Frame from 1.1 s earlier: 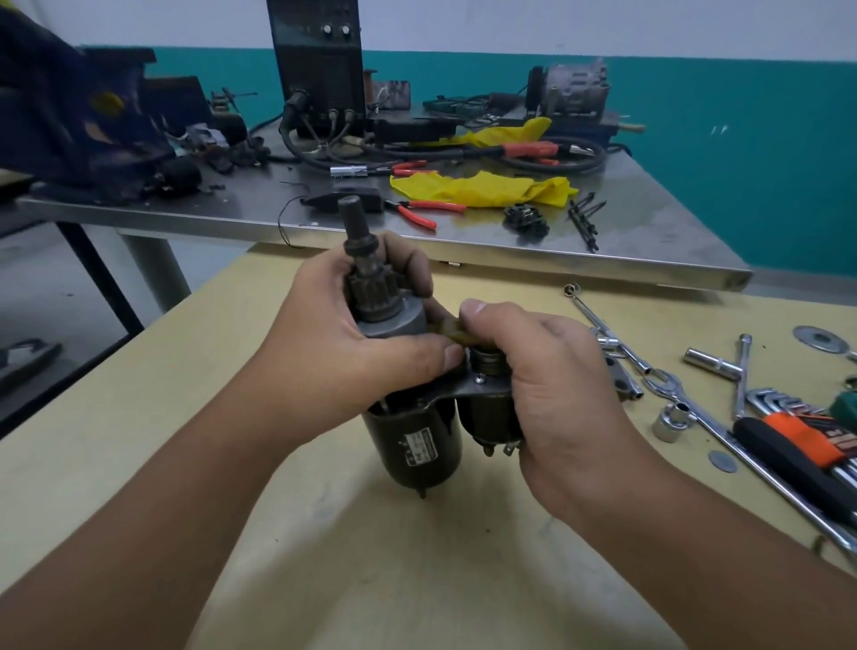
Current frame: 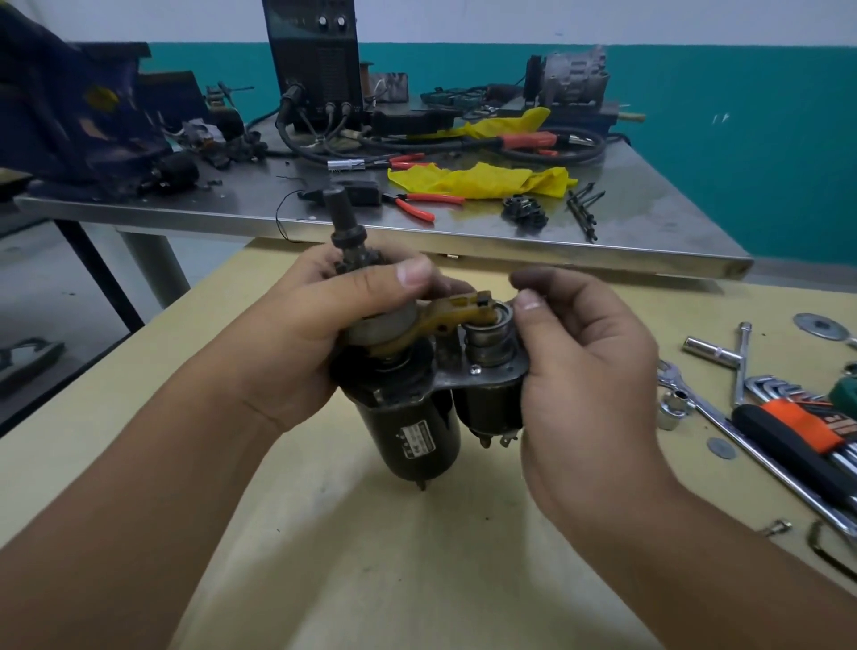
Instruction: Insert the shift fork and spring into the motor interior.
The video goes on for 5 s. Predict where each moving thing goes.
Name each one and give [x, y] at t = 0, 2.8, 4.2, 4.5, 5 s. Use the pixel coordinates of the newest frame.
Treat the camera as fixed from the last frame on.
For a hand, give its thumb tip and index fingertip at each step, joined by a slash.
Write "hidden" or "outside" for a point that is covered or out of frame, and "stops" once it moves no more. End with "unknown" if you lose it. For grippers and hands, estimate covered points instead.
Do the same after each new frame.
black starter motor body: [412, 429] [463, 647] [465, 614] [465, 616] [501, 609]
pinion drive and solenoid assembly: [399, 342] [402, 498] [412, 481] [406, 474] [378, 492]
tan plastic shift fork: [439, 319] [458, 409] [471, 399] [463, 396] [433, 421]
small metal pivot pin: hidden [492, 477] [479, 444] [482, 433] [486, 415]
left hand: [420, 293]/[441, 295] [557, 491]/[526, 370] [476, 381]/[520, 367] [476, 383]/[511, 365] [499, 404]/[507, 369]
right hand: [519, 295]/[508, 279] [493, 482]/[495, 482] [486, 443]/[497, 452] [475, 442]/[479, 445] [507, 406]/[501, 405]

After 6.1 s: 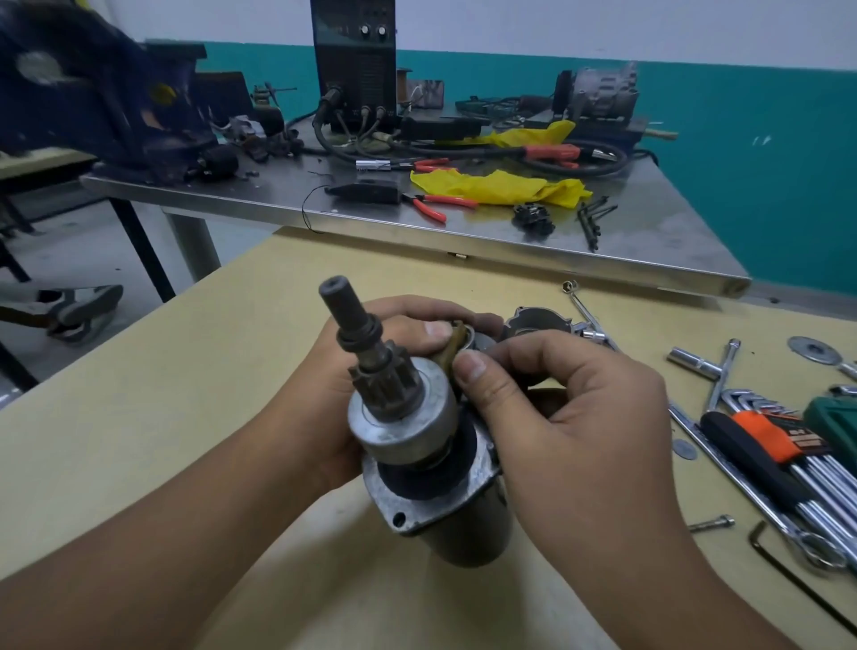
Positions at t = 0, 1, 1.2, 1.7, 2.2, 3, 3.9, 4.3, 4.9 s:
black starter motor body: [466, 529] [507, 539] [509, 551] [498, 534] [516, 519] [578, 491] [583, 510] [599, 525] [601, 540]
pinion drive and solenoid assembly: [407, 418] [514, 429] [516, 444] [507, 424] [534, 402] [566, 388] [522, 413] [606, 392] [620, 400]
tan plastic shift fork: [451, 348] hidden hidden hidden hidden [539, 366] [526, 362] [556, 394] [565, 405]
left hand: [441, 340]/[469, 331] [509, 339]/[559, 345] [535, 355]/[539, 356] [491, 349]/[515, 350] [484, 346]/[486, 355] [545, 491]/[525, 339] [559, 493]/[532, 343] [566, 515]/[542, 360] [565, 532]/[561, 380]
right hand: [457, 362]/[467, 380] [536, 377]/[520, 398] [543, 396]/[527, 413] [565, 361]/[543, 378] [622, 363]/[582, 371] [763, 316]/[725, 341] [525, 371]/[558, 376] [573, 452]/[571, 330] [548, 441]/[586, 348]

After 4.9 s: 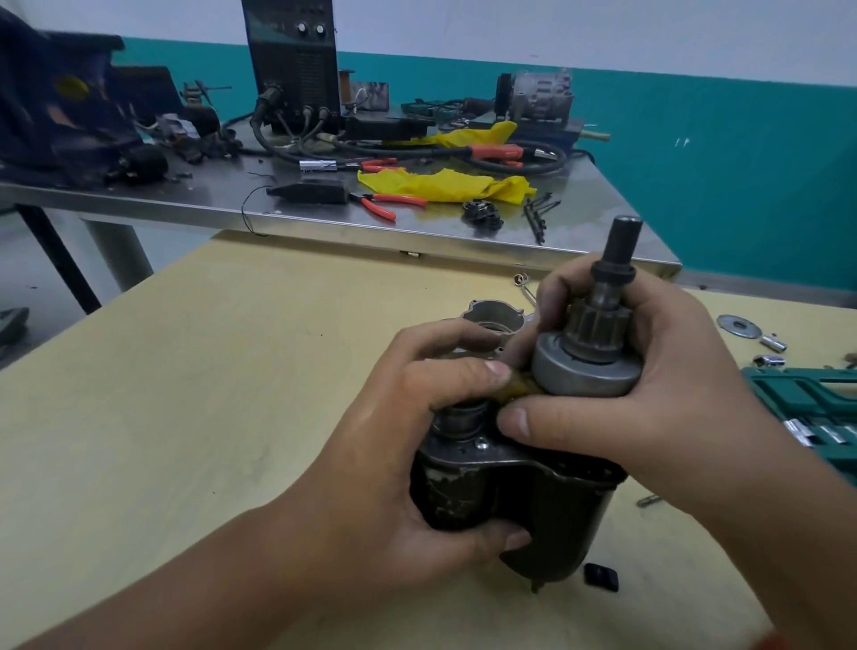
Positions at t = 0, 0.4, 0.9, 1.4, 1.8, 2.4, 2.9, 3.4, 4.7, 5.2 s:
black starter motor body: [560, 520] [550, 518] [529, 509] [501, 451] [531, 487] [512, 535] [443, 454] [337, 370] [346, 378] [344, 348]
pinion drive and solenoid assembly: [569, 378] [557, 373] [537, 363] [499, 361] [488, 393] [522, 419] [489, 432] [394, 356] [437, 332] [464, 316]
tan plastic shift fork: [517, 387] [490, 374] [468, 367] [488, 342] [471, 432] [521, 473] [524, 485] [436, 381] hidden hidden
gray cast metal front end cap: [493, 318] [493, 318] [493, 318] [493, 318] [493, 318] [493, 318] [493, 318] [471, 342] hidden [401, 311]
left hand: [526, 517]/[512, 362] [517, 535]/[487, 341] [490, 452]/[479, 348] [486, 409]/[476, 325] [528, 545]/[480, 374] [537, 554]/[519, 423] [477, 532]/[506, 369] [421, 437]/[386, 308] [361, 416]/[374, 335] [382, 379]/[349, 284]
right hand: [502, 425]/[533, 327] [503, 420]/[539, 318] [491, 415]/[509, 286] [647, 526]/[625, 471] [622, 488]/[619, 475] [468, 575]/[565, 381] [503, 544]/[525, 395] [466, 373]/[461, 305] [411, 403]/[390, 310] [465, 376]/[440, 332]

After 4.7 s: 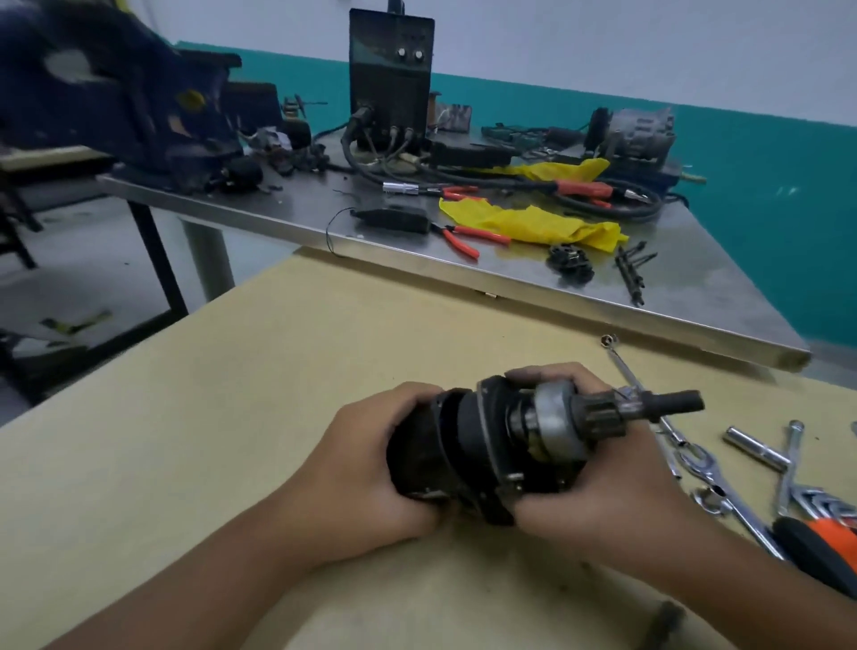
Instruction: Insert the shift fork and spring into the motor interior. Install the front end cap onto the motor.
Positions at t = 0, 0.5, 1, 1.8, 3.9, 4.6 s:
black starter motor body: [426, 452] [436, 430] hidden hidden hidden [430, 469]
pinion drive and solenoid assembly: [542, 426] [584, 420] hidden hidden hidden [469, 388]
gray cast metal front end cap: hidden [506, 399] [506, 399] [506, 399] [506, 399] [658, 341]
left hand: [436, 496]/[463, 409] [472, 470]/[454, 361] unknown
right hand: [500, 501]/[492, 394] [588, 506]/[545, 425] unknown

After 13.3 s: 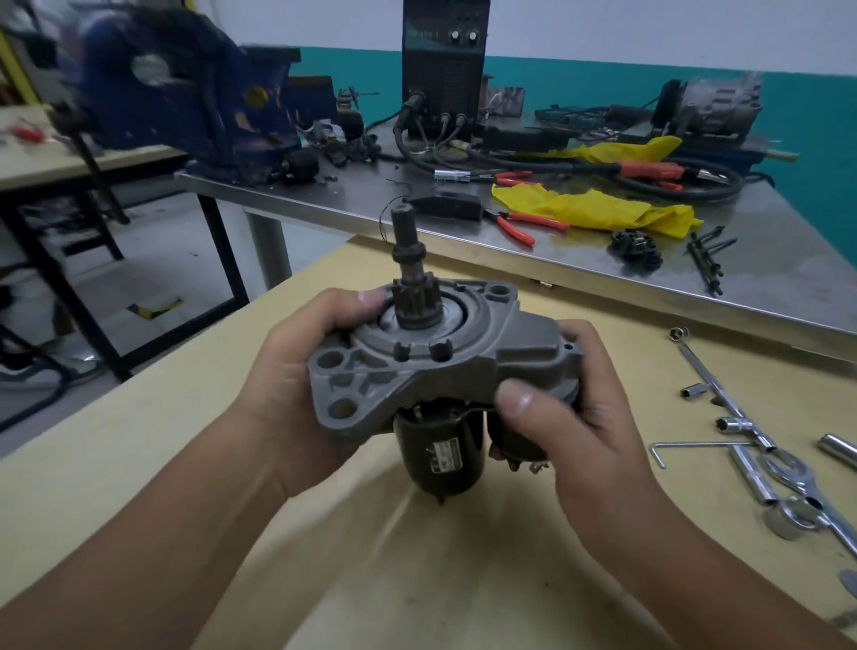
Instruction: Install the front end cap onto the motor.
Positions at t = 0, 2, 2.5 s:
black starter motor body: [439, 449] [451, 465] [442, 461]
pinion drive and solenoid assembly: [418, 306] [446, 306] [423, 305]
right hand: [511, 385]/[504, 347] [558, 347]/[501, 341] [537, 338]/[498, 330]

